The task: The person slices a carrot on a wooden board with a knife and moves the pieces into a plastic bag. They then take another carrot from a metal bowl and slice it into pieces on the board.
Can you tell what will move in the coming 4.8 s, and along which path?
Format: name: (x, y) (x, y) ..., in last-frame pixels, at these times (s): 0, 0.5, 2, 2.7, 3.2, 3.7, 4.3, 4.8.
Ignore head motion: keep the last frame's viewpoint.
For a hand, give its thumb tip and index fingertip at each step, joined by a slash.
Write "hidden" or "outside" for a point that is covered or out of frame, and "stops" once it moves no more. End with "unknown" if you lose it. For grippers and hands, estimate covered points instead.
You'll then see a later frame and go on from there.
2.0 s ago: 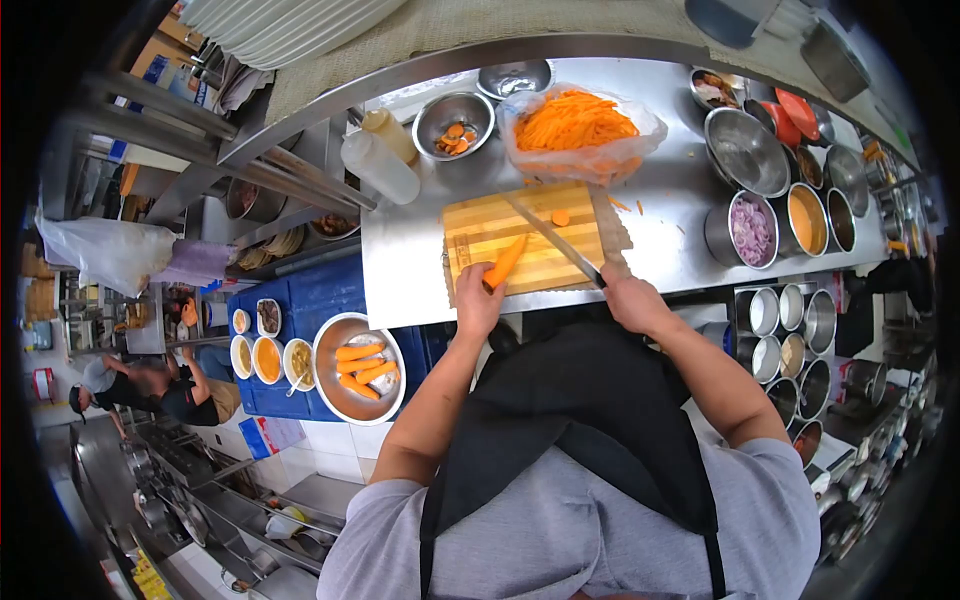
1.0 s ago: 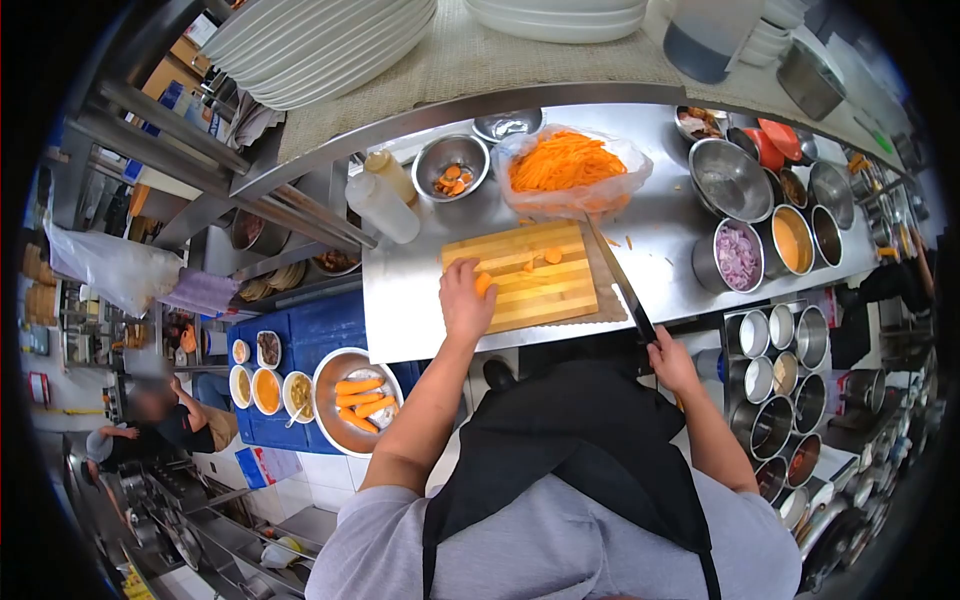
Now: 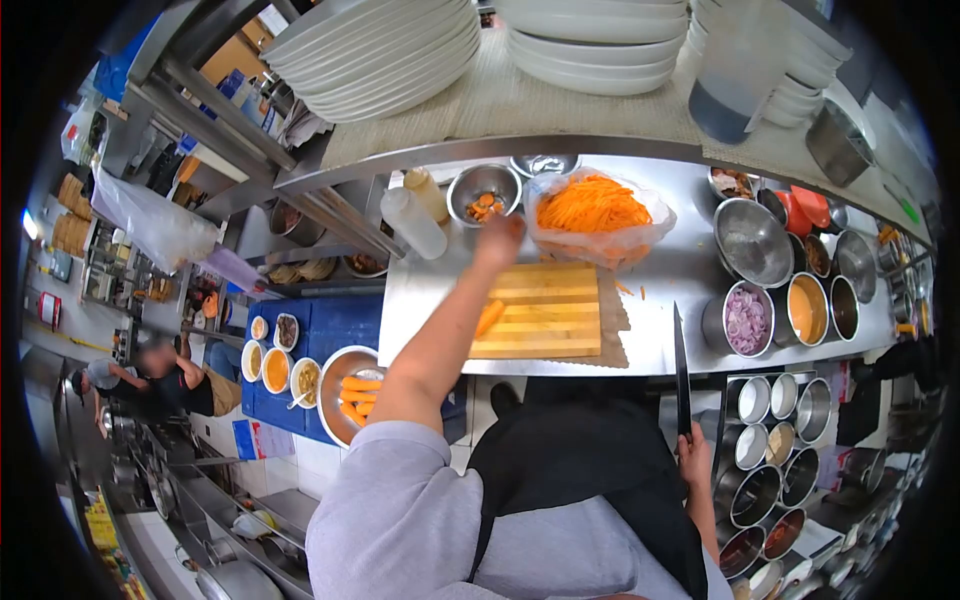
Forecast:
yellow-handled chef's knife: (682, 387) (636, 355) (664, 399) (666, 386) (662, 376) (569, 306) (565, 295) (565, 295)
left hand: (518, 235)/(519, 226) (490, 330)/(488, 309) (524, 286)/(521, 280) (554, 290)/(562, 281) (540, 284)/(537, 280) (566, 197)/(565, 178) (470, 339)/(467, 321) (541, 395)/(546, 381)
right hand: (682, 438)/(684, 423) (651, 403)/(653, 386) (653, 450)/(662, 434) (668, 437)/(672, 422) (674, 427)/(677, 409) (609, 341)/(595, 318) (673, 458)/(674, 449) unknown

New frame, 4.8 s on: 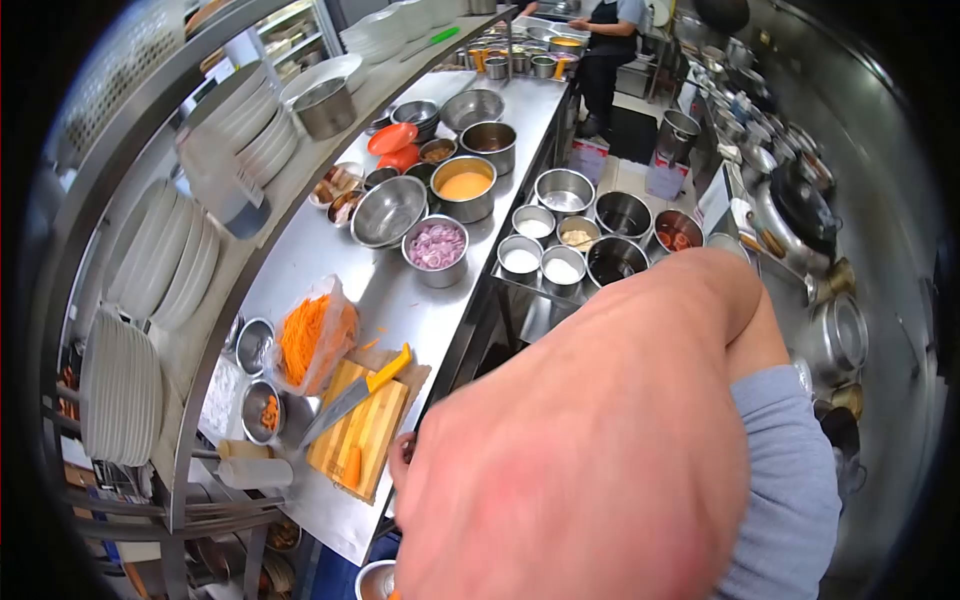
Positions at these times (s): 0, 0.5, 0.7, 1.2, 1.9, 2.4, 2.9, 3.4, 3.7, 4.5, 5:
left hand: (420, 449)/(411, 440) (512, 451)/(502, 441) (529, 453)/(519, 445) (513, 487)/(501, 483) (540, 527)/(527, 529) (544, 536)/(531, 532) (467, 535)/(464, 529) (360, 479)/(338, 476) (362, 480)/(341, 473) (357, 466)/(336, 453) (357, 467)/(334, 453)
right hand: outside (851, 333)/(837, 325) (861, 284)/(851, 276) (850, 280)/(840, 274) (811, 338)/(795, 336) (659, 307)/(656, 308) (606, 369)/(590, 372) (463, 385)/(455, 384) (458, 385)/(453, 385) (456, 338)/(451, 338) (453, 338)/(450, 338)

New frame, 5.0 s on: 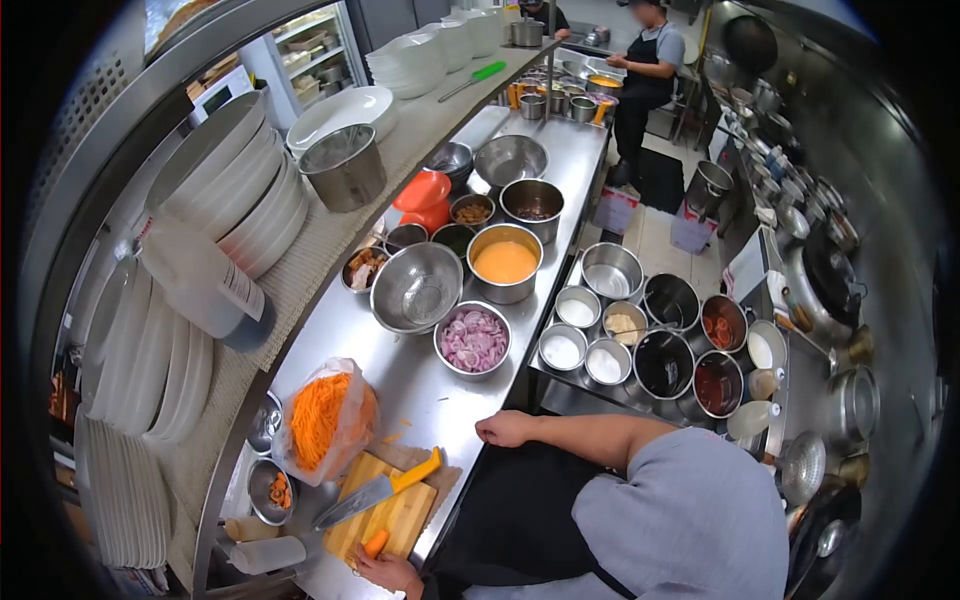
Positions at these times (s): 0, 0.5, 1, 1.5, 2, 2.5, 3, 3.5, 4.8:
left hand: (380, 558)/(354, 545) (376, 531)/(354, 538) (382, 544)/(357, 543) (366, 569)/(344, 565) (365, 582)/(381, 586) (440, 580)/(447, 587) (368, 533)/(360, 515) (302, 467)/(279, 455) (390, 527)/(379, 521)
right hand: (487, 439)/(483, 437) (581, 441)/(577, 441) (588, 451)/(581, 449) (602, 430)/(595, 429) (581, 422)/(575, 422) (599, 424)/(596, 423) (591, 421)/(586, 422) (504, 441)/(505, 436) (427, 494)/(418, 490)

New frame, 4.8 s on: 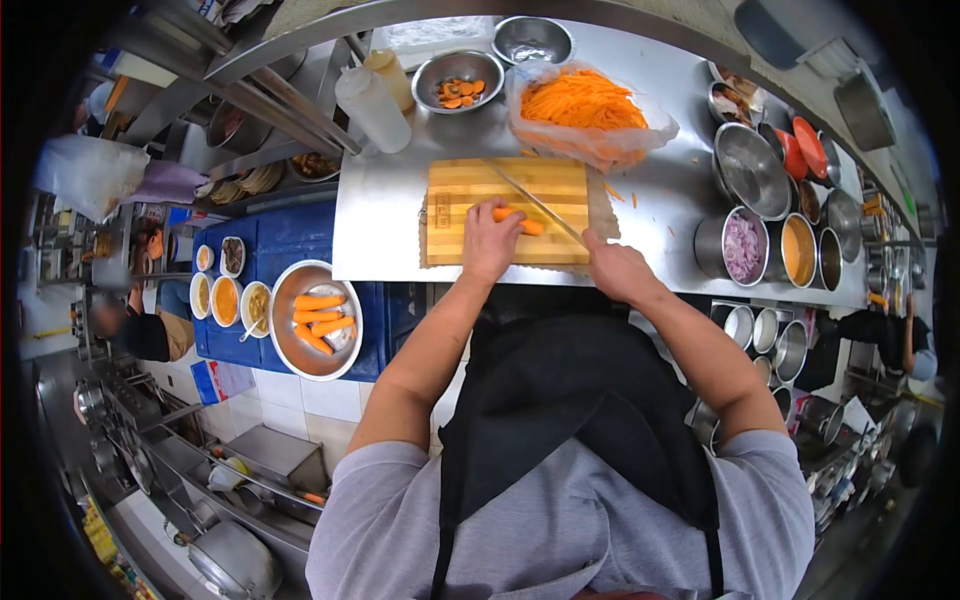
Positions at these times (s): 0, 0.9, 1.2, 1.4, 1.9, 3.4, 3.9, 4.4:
yellow-handled chef's knife: (557, 220) (555, 236) (561, 241) stops
right hand: (602, 262)/(598, 250) (601, 284)/(595, 268) (607, 288)/(602, 275) (605, 285)/(599, 271) (598, 287)/(595, 276) (608, 299)/(602, 281) stops

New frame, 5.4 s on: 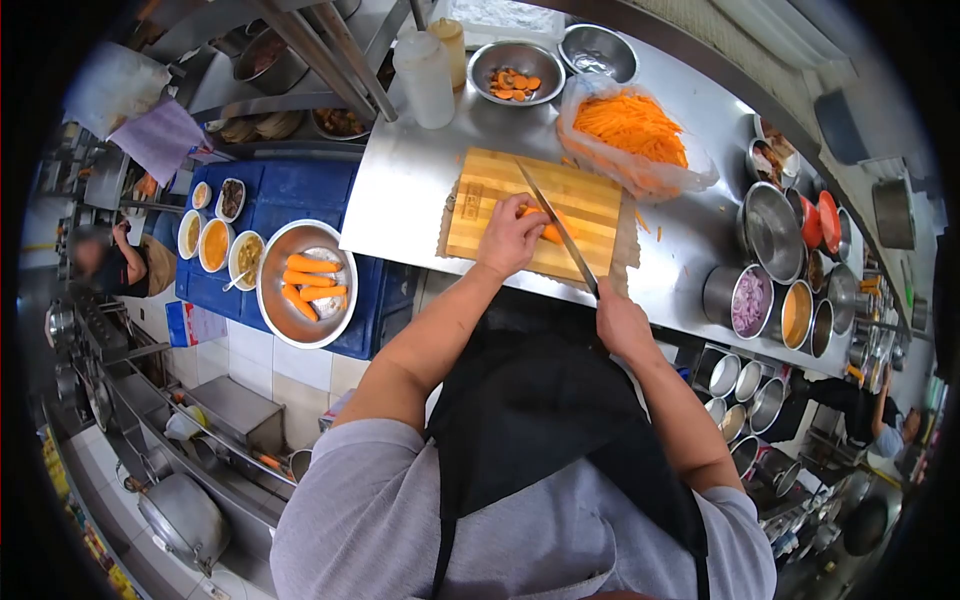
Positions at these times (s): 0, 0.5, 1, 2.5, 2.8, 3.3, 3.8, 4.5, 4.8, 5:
yellow-handled chef's knife: (574, 252) (574, 251) (566, 249) (573, 261) (572, 255) (563, 249) (560, 247) (556, 243) (569, 257) (556, 247)
right hand: (607, 306)/(605, 294) (607, 303)/(605, 291) (595, 299)/(594, 285) (601, 321)/(602, 303) (601, 306)/(601, 290) (590, 297)/(591, 284) (582, 292)/(581, 280) (580, 293)/(581, 282) (593, 313)/(599, 301) (579, 298)/(579, 286)

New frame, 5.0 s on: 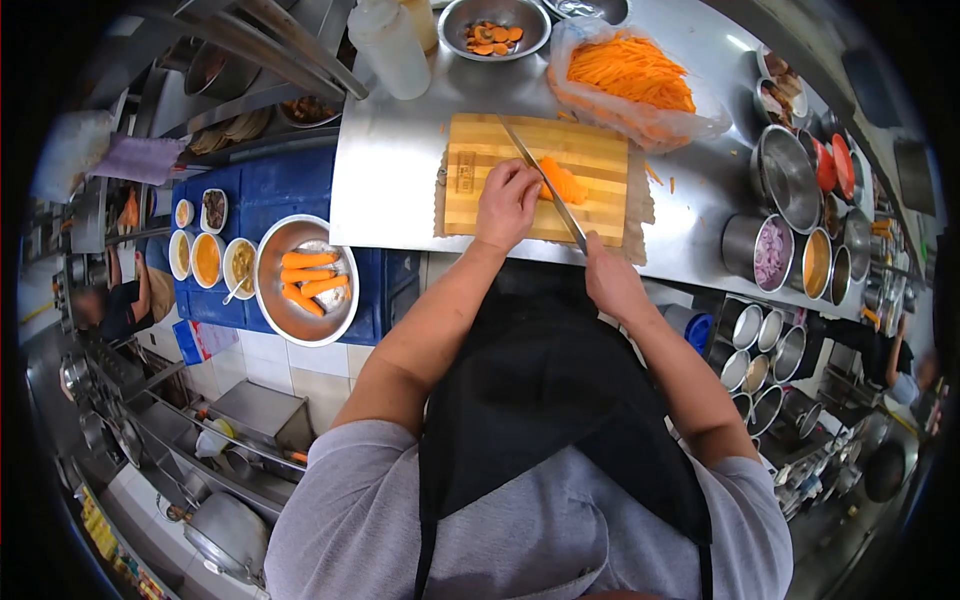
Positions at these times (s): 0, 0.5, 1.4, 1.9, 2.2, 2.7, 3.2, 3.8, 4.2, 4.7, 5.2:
right hand: (595, 265)/(594, 252) (605, 277)/(609, 262) (588, 254)/(586, 243) (602, 278)/(608, 265) (585, 254)/(583, 244) (599, 273)/(601, 258) (594, 258)/(595, 246) (579, 257)/(581, 246) (598, 272)/(599, 261) (574, 254)/(578, 239) (598, 267)/(600, 256)

